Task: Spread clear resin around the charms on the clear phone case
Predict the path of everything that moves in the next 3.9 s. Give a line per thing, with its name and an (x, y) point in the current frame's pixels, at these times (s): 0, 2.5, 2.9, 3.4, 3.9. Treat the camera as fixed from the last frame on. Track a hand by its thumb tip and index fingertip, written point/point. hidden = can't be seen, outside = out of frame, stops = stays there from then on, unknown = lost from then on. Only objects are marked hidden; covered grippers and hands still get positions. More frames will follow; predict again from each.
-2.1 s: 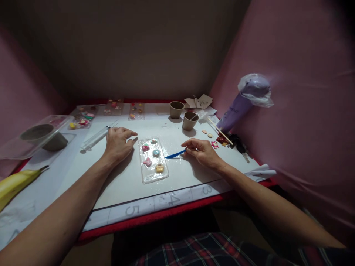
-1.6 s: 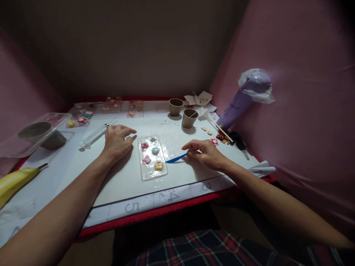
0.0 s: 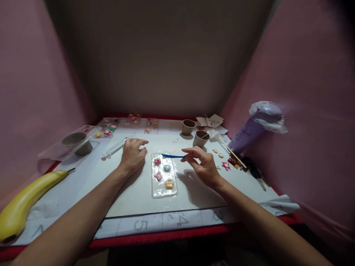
blue plastic spatula: (174, 157) (175, 156) (171, 158) (165, 160) (164, 160)
left hand: (144, 148)/(149, 144) (213, 240)/(213, 195) (136, 137)/(132, 128) (135, 136)/(135, 126) (132, 138)/(133, 130)
right hand: (187, 158)/(182, 153) (188, 158)/(185, 153) (187, 158)/(181, 154) (179, 160)/(170, 156) (180, 163)/(167, 157)

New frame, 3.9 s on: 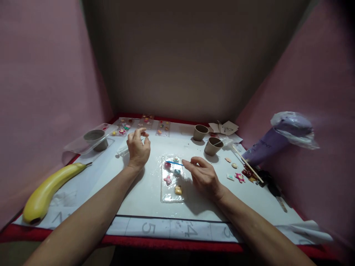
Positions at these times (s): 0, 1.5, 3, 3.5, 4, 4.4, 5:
blue plastic spatula: (176, 163) (177, 166) (180, 171) (181, 168) (186, 170) (163, 216) (167, 215)
right hand: (192, 168)/(179, 161) (189, 166)/(185, 160) (193, 168)/(188, 168) (195, 166)/(190, 163) (204, 178)/(197, 176) (180, 237)/(171, 241) (180, 235)/(175, 251)

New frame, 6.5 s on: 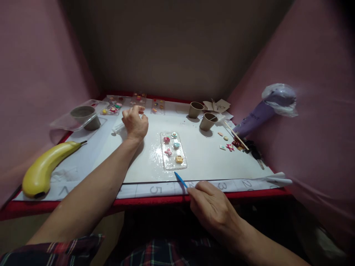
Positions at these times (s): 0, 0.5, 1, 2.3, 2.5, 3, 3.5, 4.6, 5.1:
blue plastic spatula: (181, 181) (171, 181) (176, 181) (191, 179) (181, 186) (188, 180) (195, 174) (175, 133) (174, 137)
right hand: (193, 194)/(186, 197) (184, 194)/(181, 205) (190, 195)/(185, 204) (204, 199)/(195, 192) (196, 203)/(186, 199) (201, 194)/(196, 199) (207, 188)/(201, 189) (185, 132)/(182, 134) (184, 135)/(182, 138)

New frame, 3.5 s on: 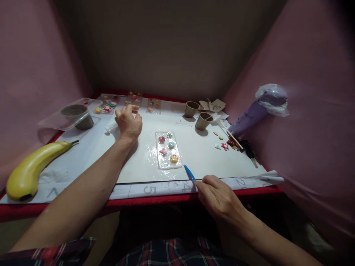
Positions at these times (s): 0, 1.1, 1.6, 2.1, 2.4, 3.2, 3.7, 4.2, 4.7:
blue plastic spatula: (190, 174) (170, 133) (169, 136) stops
right hand: (201, 188)/(195, 189) (179, 132)/(177, 134) (178, 134)/(177, 138) stops

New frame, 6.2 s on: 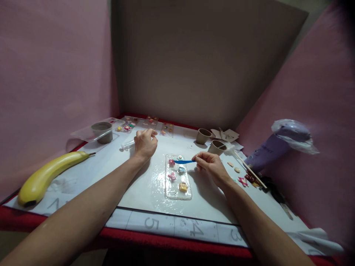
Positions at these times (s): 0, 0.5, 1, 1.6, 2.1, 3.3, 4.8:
blue plastic spatula: (184, 162) (184, 158) (183, 154) (182, 154) (184, 152) (184, 155) (191, 153)
right hand: (194, 157)/(193, 160) (195, 154)/(193, 158) (195, 155)/(193, 156) (194, 157)/(192, 155) (196, 158)/(192, 152) (197, 158)/(194, 155) (200, 153)/(199, 156)

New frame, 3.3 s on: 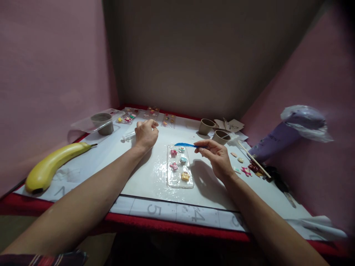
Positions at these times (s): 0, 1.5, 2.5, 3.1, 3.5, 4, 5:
blue plastic spatula: (185, 145) (192, 143) (196, 148) (198, 154) (201, 158) (201, 148) (207, 153)
right hand: (198, 148)/(195, 145) (202, 143)/(201, 146) (203, 148)/(200, 150) (207, 153)/(203, 154) (211, 155)/(209, 156) (208, 148)/(206, 150) (217, 155)/(213, 157)

